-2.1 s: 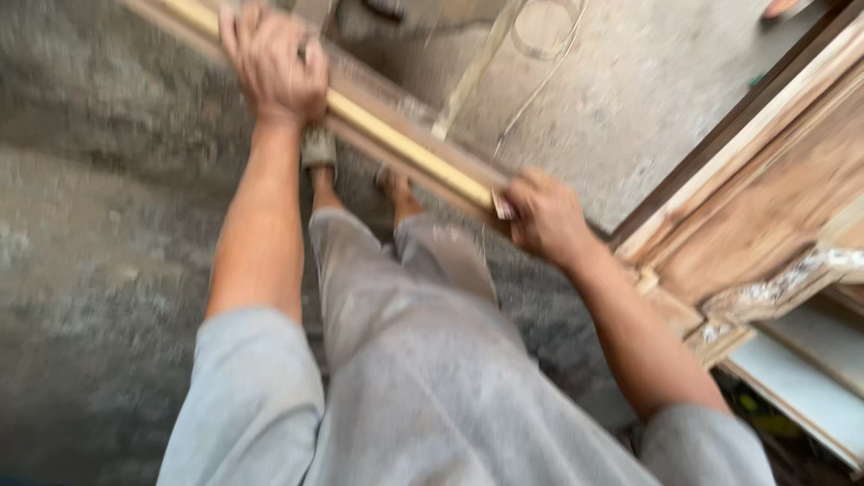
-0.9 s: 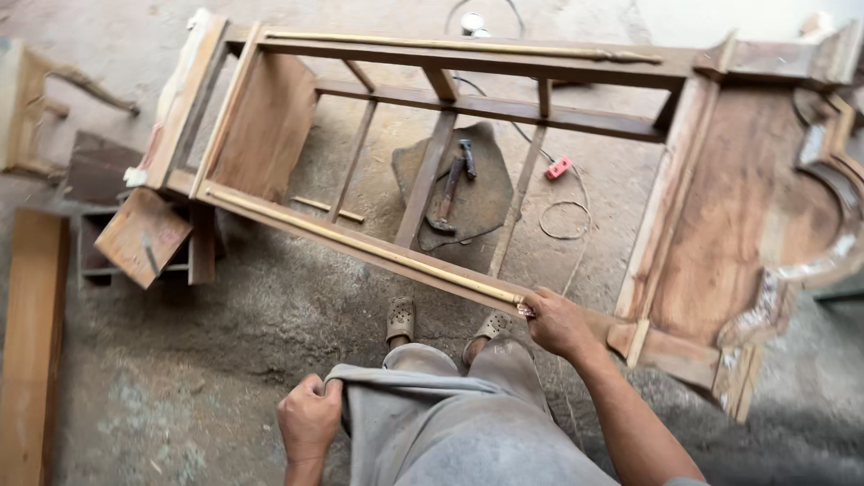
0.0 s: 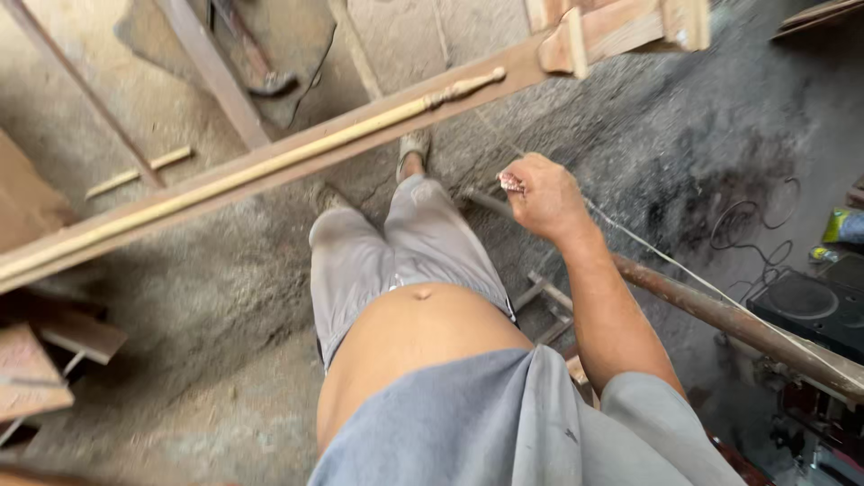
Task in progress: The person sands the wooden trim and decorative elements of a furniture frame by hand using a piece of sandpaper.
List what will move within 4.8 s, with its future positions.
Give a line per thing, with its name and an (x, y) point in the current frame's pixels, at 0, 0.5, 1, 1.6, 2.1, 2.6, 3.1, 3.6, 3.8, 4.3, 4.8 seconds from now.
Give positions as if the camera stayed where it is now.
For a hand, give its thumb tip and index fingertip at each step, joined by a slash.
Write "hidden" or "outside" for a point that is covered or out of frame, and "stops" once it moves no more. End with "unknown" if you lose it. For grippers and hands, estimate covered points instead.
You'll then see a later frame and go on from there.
small folded piece of sandpaper: (510, 182) (495, 98) (447, 94) (434, 99) (432, 114) (415, 115) (427, 106) (431, 118) (439, 108) (433, 114) (426, 107)
left hand: (333, 349)/(339, 356) (359, 278)/(360, 280) (419, 293)/(437, 283) (248, 154)/(217, 154) (257, 171)/(226, 173) (259, 156)/(228, 159) (254, 156)/(223, 156) (254, 157)/(225, 164) (243, 150)/(210, 154) (252, 161)/(220, 163) (256, 159)/(225, 164)
right hand: (512, 183)/(511, 178) (498, 113)/(490, 103) (449, 90)/(436, 82) (427, 107)/(424, 92) (432, 117)/(430, 102) (426, 116)/(422, 108) (426, 108)/(423, 96) (418, 118)/(419, 106) (424, 95)/(419, 91) (422, 117)/(417, 108) (434, 109)/(426, 103)

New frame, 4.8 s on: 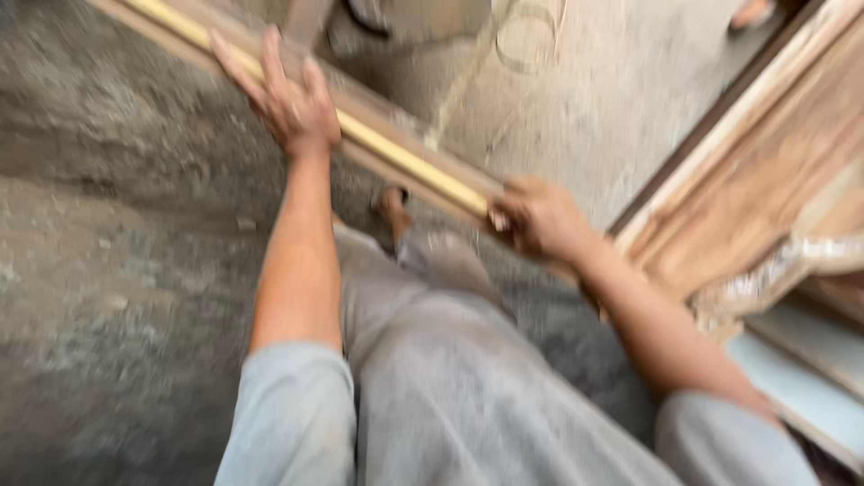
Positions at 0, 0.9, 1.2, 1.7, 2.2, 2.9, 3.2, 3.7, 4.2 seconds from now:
small folded piece of sandpaper: (498, 220) (502, 262) (507, 256) (533, 223) (497, 222) (500, 224) (495, 217) (495, 221) (501, 270)
left hand: (309, 73)/(273, 41) (307, 80)/(275, 44) (314, 52)/(283, 17) (321, 29)/(277, 22) (312, 24)/(276, 42) (309, 27)/(278, 41) (297, 31)/(268, 46) (305, 34)/(278, 43) (305, 21)/(274, 34)
right hand: (502, 230)/(502, 218) (510, 244)/(509, 231) (519, 239)/(517, 224) (515, 220)/(518, 224) (500, 214)/(507, 224) (497, 211)/(498, 227) (492, 209)/(500, 225) (497, 213)/(498, 229) (496, 243)/(493, 258)

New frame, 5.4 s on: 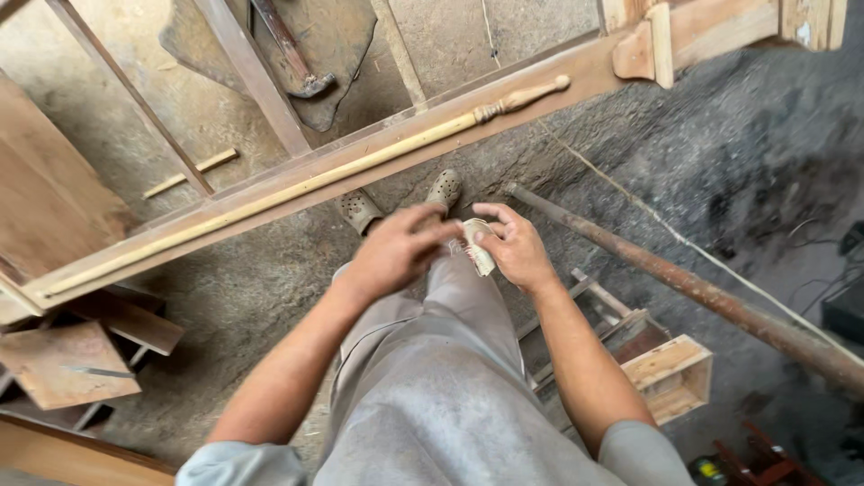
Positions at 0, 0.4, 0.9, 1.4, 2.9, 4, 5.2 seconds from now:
small folded piece of sandpaper: (477, 246) (510, 241) (508, 231) (519, 137) (546, 139) (523, 112) (535, 130)
left hand: (439, 256)/(454, 230) (489, 254)/(482, 241) (490, 228)/(481, 221) (376, 190)/(398, 127) (372, 187)/(390, 135) (387, 176)/(400, 118) (378, 180)/(388, 124)
right hand: (477, 236)/(474, 211) (510, 228)/(492, 190) (505, 250)/(488, 241) (494, 137)/(528, 129) (504, 154)/(498, 169) (486, 150)/(515, 116) (490, 162)/(538, 122)

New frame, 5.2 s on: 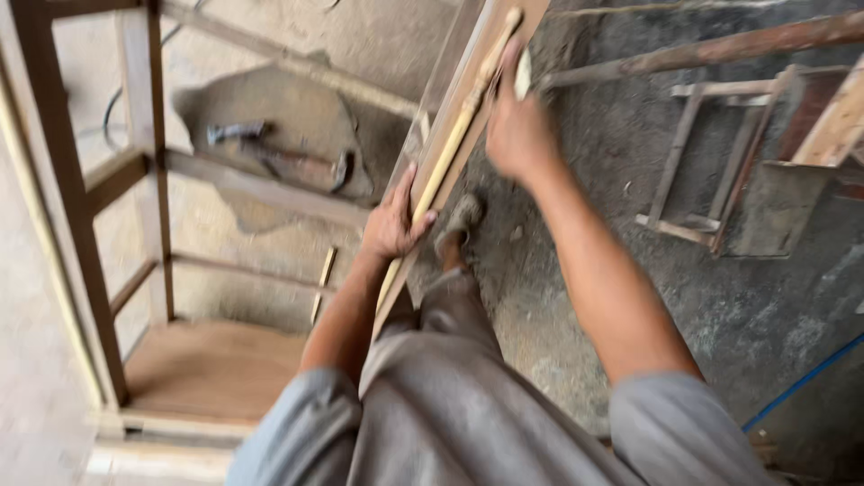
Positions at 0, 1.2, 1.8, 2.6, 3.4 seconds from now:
small folded piece of sandpaper: (520, 70) (492, 138) (472, 259) (542, 233) (527, 188)
left hand: (433, 215)/(406, 167) (437, 207)/(411, 153) (430, 275)/(419, 226) (542, 250)/(548, 246) (525, 193)/(549, 173)
right hand: (504, 128)/(516, 62) (491, 150)/(480, 88) (475, 272)/(472, 278) (563, 243)/(565, 237) (549, 177)/(558, 164)

